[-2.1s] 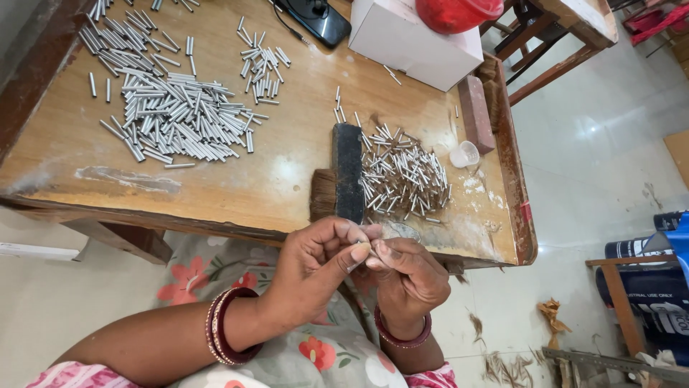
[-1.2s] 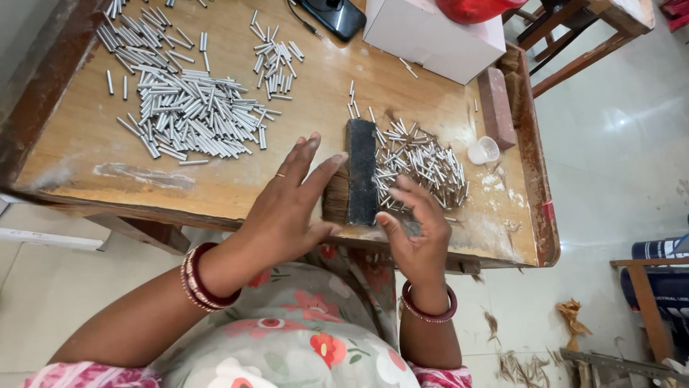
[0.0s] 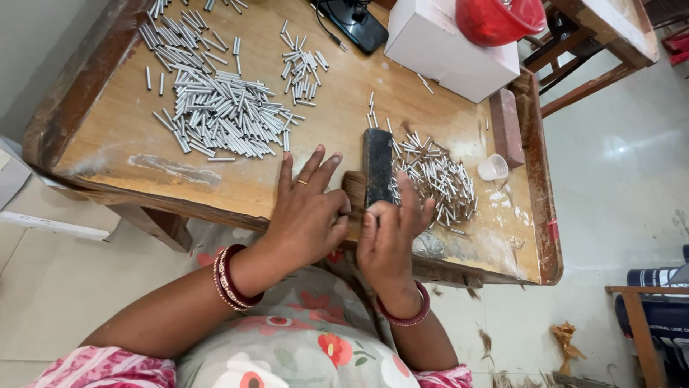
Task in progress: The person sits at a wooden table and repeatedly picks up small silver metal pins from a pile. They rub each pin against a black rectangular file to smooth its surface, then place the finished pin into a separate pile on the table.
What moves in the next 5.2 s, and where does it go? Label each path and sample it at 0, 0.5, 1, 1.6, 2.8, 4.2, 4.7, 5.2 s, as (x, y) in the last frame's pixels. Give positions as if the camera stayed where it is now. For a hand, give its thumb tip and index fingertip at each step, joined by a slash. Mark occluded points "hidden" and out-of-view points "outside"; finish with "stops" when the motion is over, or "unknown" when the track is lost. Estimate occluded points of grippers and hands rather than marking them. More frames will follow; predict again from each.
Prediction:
small silver metal tube: hidden hidden hidden hidden (404, 237) (419, 212) hidden hidden
tuft of brown bristles: (357, 213) (392, 234) (401, 235) (418, 233) (395, 228) hidden hidden hidden
left hand: (341, 221)/(336, 213) (387, 233)/(376, 236) (366, 211)/(365, 208) (292, 98)/(294, 90) (394, 235)/(397, 235) (384, 210)/(386, 193) (387, 247)/(384, 166) (317, 184)/(305, 150)
right hand: (370, 211)/(372, 209) (396, 237)/(400, 232) (413, 238)/(412, 232) (429, 237)/(430, 231) (394, 253)/(431, 234) (425, 215)/(433, 211) (387, 223)/(390, 217) (359, 223)/(361, 217)

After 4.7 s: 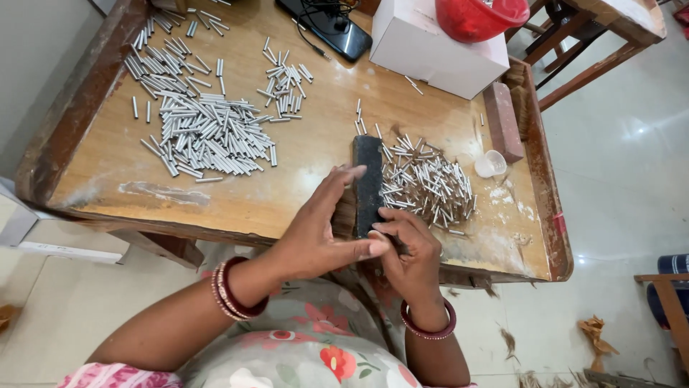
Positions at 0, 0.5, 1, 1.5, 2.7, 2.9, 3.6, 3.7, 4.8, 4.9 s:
small silver metal tube: hidden hidden hidden hidden hidden (378, 191) (392, 248) (393, 254) (390, 262) (388, 255)
tuft of brown bristles: hidden hidden (339, 225) (373, 245) (393, 238) (400, 244) (401, 256) (402, 262) hidden hidden
left hand: (376, 257)/(367, 176) (298, 198)/(285, 166) (337, 237)/(334, 218) (359, 244)/(348, 243) (286, 118)/(290, 109) (360, 195)/(375, 184) (376, 238)/(381, 239) (376, 242)/(383, 241) (377, 258)/(385, 258) (376, 256)/(381, 254)
right hand: (377, 233)/(379, 226) (347, 234)/(348, 228) (348, 227)/(352, 220) (370, 244)/(375, 237) (399, 244)/(403, 241) (407, 249)/(407, 243) (404, 260)/(411, 252) (402, 264)/(413, 260) (390, 260)/(398, 261) (388, 258)/(397, 256)

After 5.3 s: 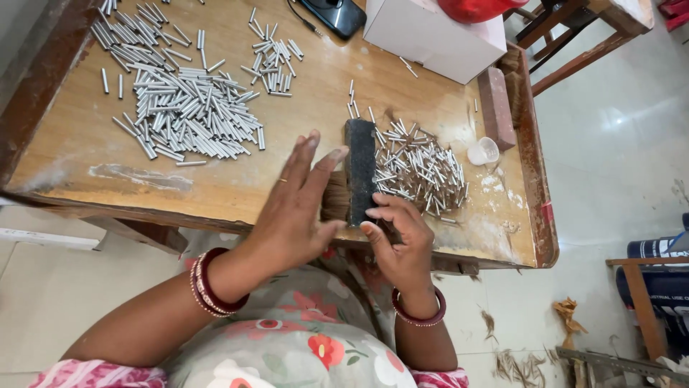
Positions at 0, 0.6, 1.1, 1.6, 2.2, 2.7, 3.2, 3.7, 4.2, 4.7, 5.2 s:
small silver metal tube: hidden hidden hidden hidden hidden hidden (395, 207) (393, 232) (392, 242) (397, 254) (395, 235)
tuft of brown bristles: hidden hidden (344, 220) (373, 239) (390, 228) (393, 228) (393, 232) (402, 240) hidden hidden hidden
left hand: (338, 224)/(338, 149) (316, 216)/(310, 181) (320, 225)/(318, 218) (365, 239)/(353, 243) (295, 109)/(298, 102) (284, 81)/(286, 80) (387, 214)/(392, 208) (379, 222)/(382, 223) (377, 239)/(381, 238) (382, 245)/(385, 248) (372, 232)/(373, 218)
right hand: (365, 222)/(374, 211) (335, 214)/(339, 215) (359, 213)/(361, 210) (369, 243)/(378, 227) (408, 237)/(410, 231) (407, 238)/(409, 231) (409, 241)/(408, 233) (407, 247)/(408, 239) (383, 259)/(418, 242) (394, 254)/(408, 252) (402, 229)/(404, 226)

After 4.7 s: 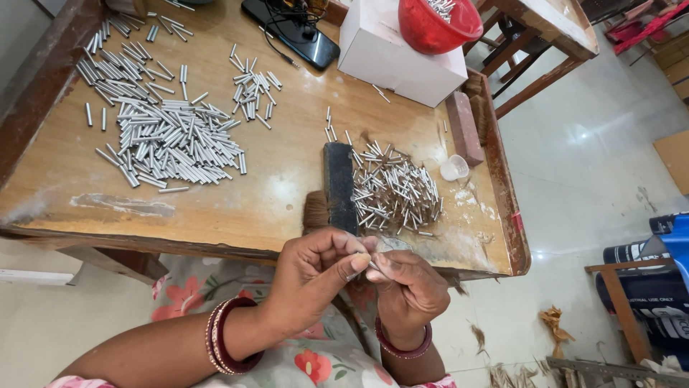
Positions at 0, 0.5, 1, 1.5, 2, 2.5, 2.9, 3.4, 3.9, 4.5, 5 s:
small silver metal tube: (374, 265) (371, 247) hidden hidden hidden hidden hidden hidden hidden hidden hidden
tuft of brown bristles: hidden hidden hidden hidden (319, 237) (347, 255) (324, 239) (354, 257) (372, 249) (368, 249) (372, 257)
left hand: (358, 258)/(362, 260) (348, 245)/(348, 232) (336, 247)/(316, 188) (297, 241)/(296, 212) (301, 243)/(297, 237) (342, 254)/(333, 258) (319, 240)/(317, 249) (347, 260)/(335, 264) (232, 124)/(233, 122) (319, 183)/(328, 177) (350, 241)/(354, 244)
right hand: (371, 265)/(384, 263) (378, 241)/(380, 238) (340, 244)/(346, 234) (313, 238)/(317, 238) (334, 235)/(338, 232) (352, 256)/(354, 242) (358, 261)/(361, 256) (356, 259)/(360, 256) (389, 254)/(391, 246) (383, 254)/(386, 246) (381, 265)/(381, 256)

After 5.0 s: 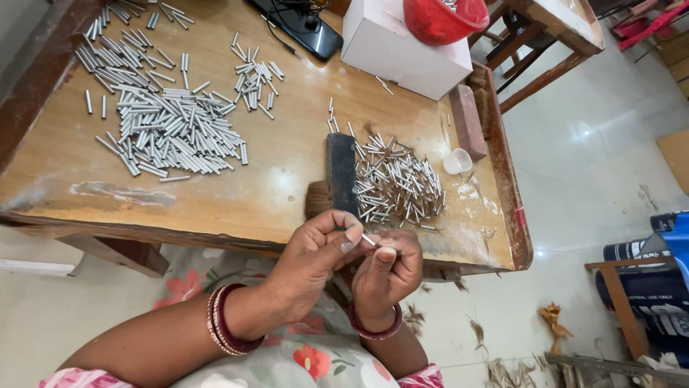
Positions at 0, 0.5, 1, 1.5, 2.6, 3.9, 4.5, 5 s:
small silver metal tube: (367, 239) (370, 250) (367, 252) (367, 255) hidden hidden hidden hidden
small silver metal tube: (243, 154) (243, 154) (243, 154) (243, 154) (243, 154) (243, 154) (243, 154) (291, 174)
tuft of brown bristles: hidden hidden hidden hidden hidden (346, 241) (348, 243) (368, 236)
left hand: (354, 229)/(359, 233) (359, 246)/(362, 245) (353, 248)/(356, 246) (351, 253)/(357, 251) (337, 234)/(316, 174) (334, 243)/(325, 235) (338, 239)/(326, 246) (242, 153)/(240, 148)
right hand: (385, 253)/(385, 244) (368, 254)/(382, 252) (365, 263)/(390, 247) (366, 257)/(377, 257) (341, 238)/(349, 230) (350, 246)/(361, 238) (349, 245)/(354, 243) (381, 238)/(386, 231)

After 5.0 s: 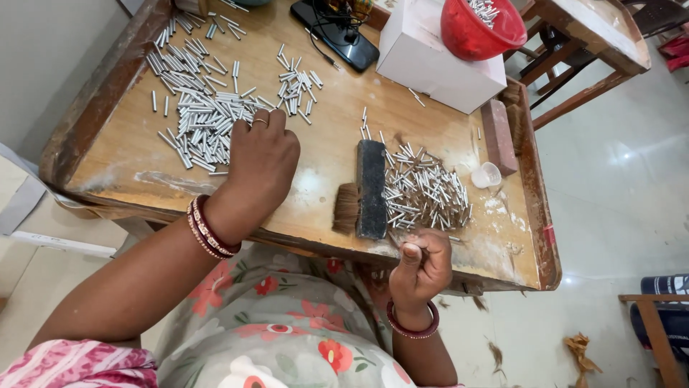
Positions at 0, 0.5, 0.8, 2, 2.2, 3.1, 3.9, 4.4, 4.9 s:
small silver metal tube: (327, 176) (381, 202) (396, 243) (398, 264) (395, 265) hidden hidden hidden hidden
left hand: (281, 153)/(280, 149) (340, 214)/(372, 188) (385, 233)/(389, 234) (381, 257)/(384, 255) (382, 260)/(389, 257) (360, 222)/(355, 184) (331, 193)/(328, 159) (339, 207)/(336, 164) (357, 270)/(352, 197)
right hand: (411, 246)/(415, 240) (407, 252)/(405, 247) (417, 258)/(413, 250) (393, 267)/(408, 260) (398, 263)/(403, 262) (413, 221)/(424, 212) (356, 216)/(363, 198) (354, 217)/(358, 208) (359, 211)/(364, 206)

